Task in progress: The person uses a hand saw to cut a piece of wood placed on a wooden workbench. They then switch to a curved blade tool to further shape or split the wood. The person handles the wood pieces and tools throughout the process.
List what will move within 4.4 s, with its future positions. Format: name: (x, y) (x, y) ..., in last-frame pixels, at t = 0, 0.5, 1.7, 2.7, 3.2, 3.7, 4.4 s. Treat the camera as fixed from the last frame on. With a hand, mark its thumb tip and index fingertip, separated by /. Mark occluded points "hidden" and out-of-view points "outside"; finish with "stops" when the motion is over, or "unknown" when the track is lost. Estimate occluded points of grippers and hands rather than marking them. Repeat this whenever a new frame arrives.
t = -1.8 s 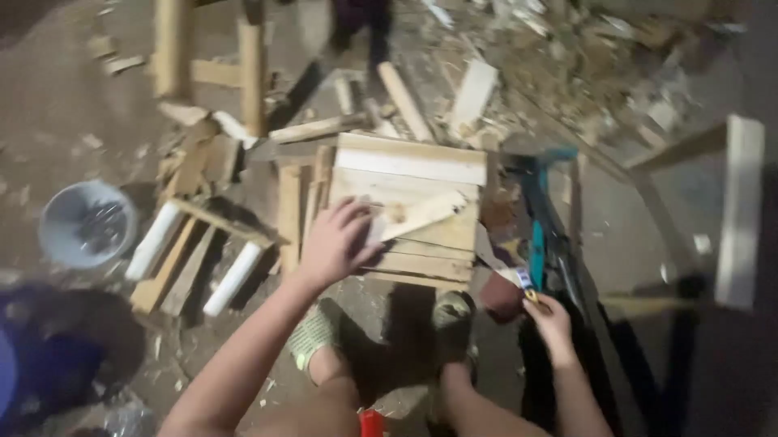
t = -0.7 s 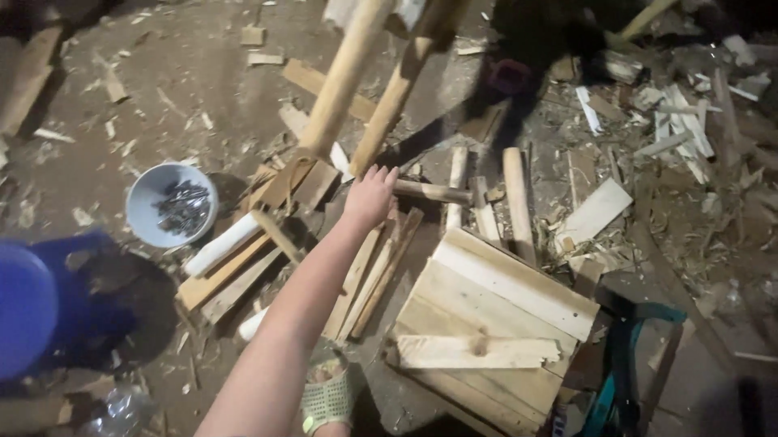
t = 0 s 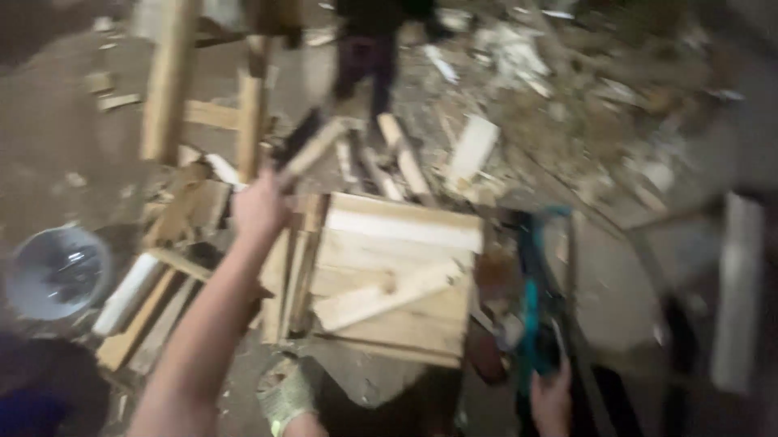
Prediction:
round wooden stick: (298, 164) (406, 256) (418, 257) (408, 258) (400, 241) stops
teal hacksaw: (532, 297) (547, 288) (526, 287) (480, 214) (440, 186) (432, 182) (430, 188)
left hand: (284, 199)/(270, 174) (384, 268)/(357, 251) (421, 269)/(394, 258) (419, 272)/(395, 254) (412, 252)/(391, 240) stops
right hand: (536, 375)/(565, 359) (544, 388)/(560, 379) (513, 378)/(529, 372) (507, 337)/(500, 359) (478, 295)/(480, 316) (481, 287)/(482, 309) (471, 287)/(477, 310)

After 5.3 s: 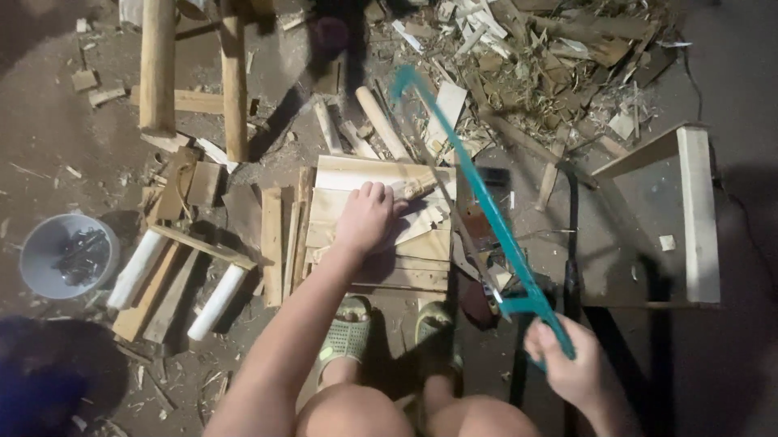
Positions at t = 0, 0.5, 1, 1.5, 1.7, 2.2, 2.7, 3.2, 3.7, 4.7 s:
round wooden stick: (391, 198) (386, 201) (388, 204) (385, 199) (386, 199) (390, 198) (385, 184) (393, 203) (385, 179) (380, 194)
teal hacksaw: (479, 206) (432, 162) (416, 152) (413, 148) (416, 142) (432, 139) (491, 153) (503, 154) (499, 158) (451, 166)
left hand: (410, 218)/(388, 202) (397, 212)/(388, 194) (402, 211)/(390, 195) (399, 207)/(388, 192) (399, 207)/(389, 190) (400, 216)/(393, 185) (388, 183)/(390, 164) (388, 185)/(397, 173) (401, 183)/(389, 158) (310, 173)/(343, 205)
right hand: (540, 325)/(539, 351) (480, 269)/(478, 291) (467, 253)/(465, 274) (460, 248)/(461, 265) (462, 247)/(460, 264) (468, 240)/(464, 262) (507, 257)/(493, 278) (514, 264)/(501, 286) (514, 267)/(502, 287) (482, 275)/(476, 298)

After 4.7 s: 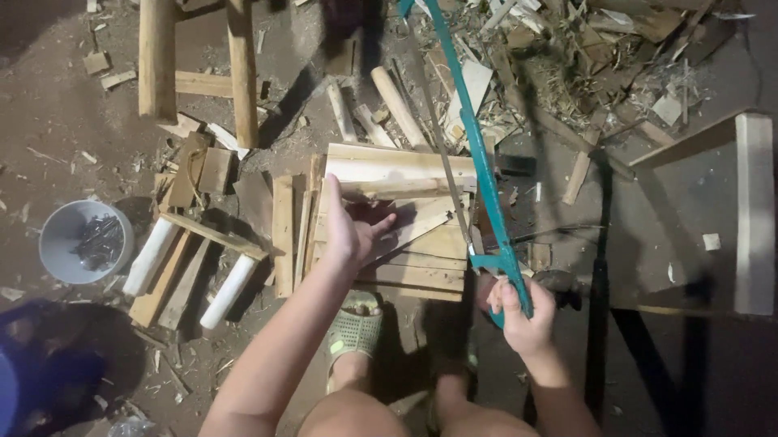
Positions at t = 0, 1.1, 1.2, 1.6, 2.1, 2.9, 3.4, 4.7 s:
round wooden stick: (395, 188) (399, 185) (401, 183) (405, 187) (414, 182) (411, 184) (412, 182) (411, 189)
teal hacksaw: (475, 158) (472, 152) (474, 148) (463, 146) (449, 128) (445, 114) (455, 109) (488, 227)
left hand: (318, 166)/(355, 198) (381, 182)/(371, 182) (391, 191)/(364, 176) (376, 210)/(362, 185) (414, 197)/(409, 182) (424, 200)/(420, 169) (426, 197)/(425, 172) (427, 193)/(417, 196)
right hand: (505, 280)/(497, 305) (495, 277)/(487, 300) (496, 275)/(489, 299) (490, 268)/(480, 293) (480, 235)/(475, 261) (485, 211)/(479, 237) (488, 216)/(477, 242) (534, 339)/(536, 370)

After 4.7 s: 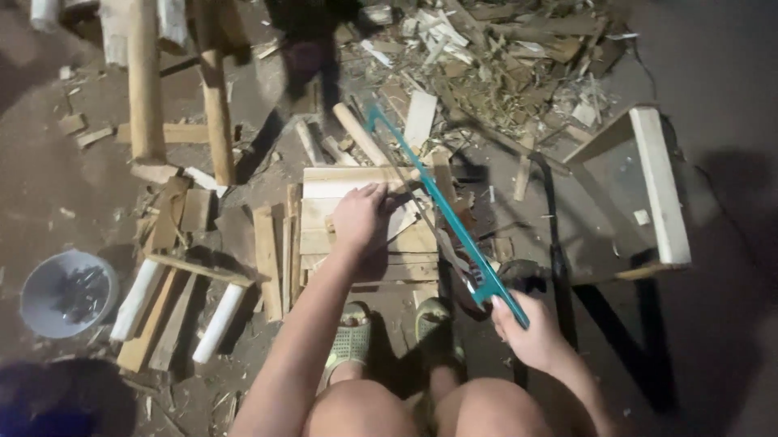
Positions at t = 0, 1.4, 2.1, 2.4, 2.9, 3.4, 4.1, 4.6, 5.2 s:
teal hacksaw: (445, 216) (450, 189) (439, 203) (462, 218) (465, 201) (423, 196) (434, 166) (423, 166) (420, 159)
left hand: (393, 198)/(385, 203) (388, 196)/(380, 179) (392, 202)/(380, 180) (398, 202)/(382, 181) (388, 204)/(378, 182) (396, 208)/(377, 180) (384, 192)/(372, 185) stops
right hand: (497, 301)/(504, 328) (510, 244)/(515, 277) (495, 286)/(498, 306) (517, 301)/(526, 331) (531, 267)/(545, 303) (472, 287)/(476, 306) (483, 202)/(493, 236) (471, 210)/(477, 246) (470, 199)/(479, 233)

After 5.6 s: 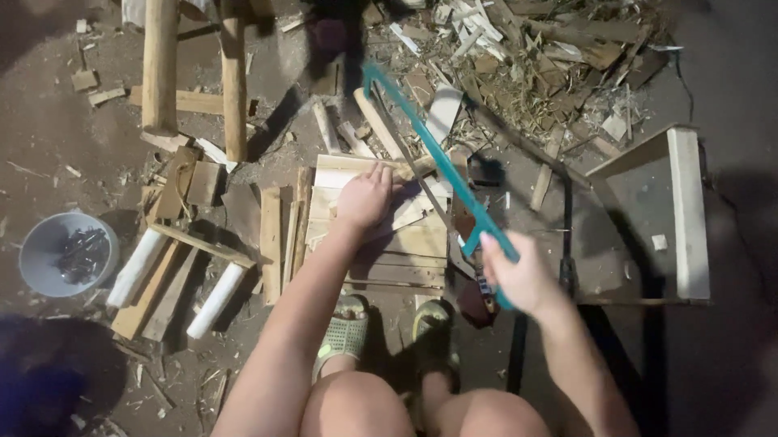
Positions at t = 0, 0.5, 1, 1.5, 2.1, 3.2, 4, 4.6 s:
teal hacksaw: (438, 164) (434, 153) (429, 162) (482, 216) (414, 130) (455, 160) (439, 201) (469, 149)
right hand: (483, 238)/(485, 271) (479, 215)/(483, 255) (466, 254)/(469, 283) (542, 290)/(557, 330) (456, 180)/(460, 215) (499, 192)/(517, 253) (487, 306)/(493, 325) (514, 176)/(524, 220)

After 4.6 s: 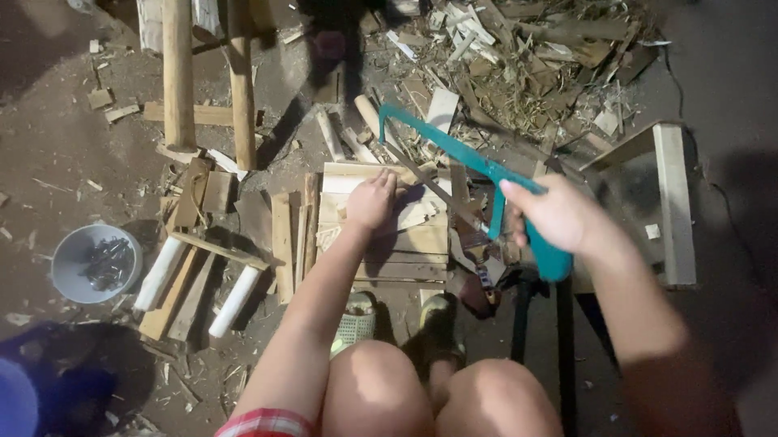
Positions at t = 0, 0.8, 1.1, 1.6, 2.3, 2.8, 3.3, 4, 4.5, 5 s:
teal hacksaw: (466, 161) (455, 205) (455, 215) (427, 127) (415, 128) (424, 128) (412, 136) (466, 210) (477, 180) (454, 201)
left hand: (403, 193)/(392, 181) (389, 191)/(390, 182) (401, 204)/(401, 174) (400, 219)/(396, 180) (403, 206)/(401, 177) (404, 203)/(401, 177) (403, 205)/(400, 180) (405, 199)/(399, 177) (393, 197)/(394, 179) (378, 196)/(392, 173)
right hand: (506, 184)/(516, 223) (507, 296)/(507, 321) (498, 307)/(497, 325) (465, 224)/(465, 248) (450, 211)/(452, 233) (461, 202)/(457, 229) (446, 217)/(454, 239) (524, 287)/(530, 327) (535, 216)/(550, 258) (508, 290)/(513, 319)

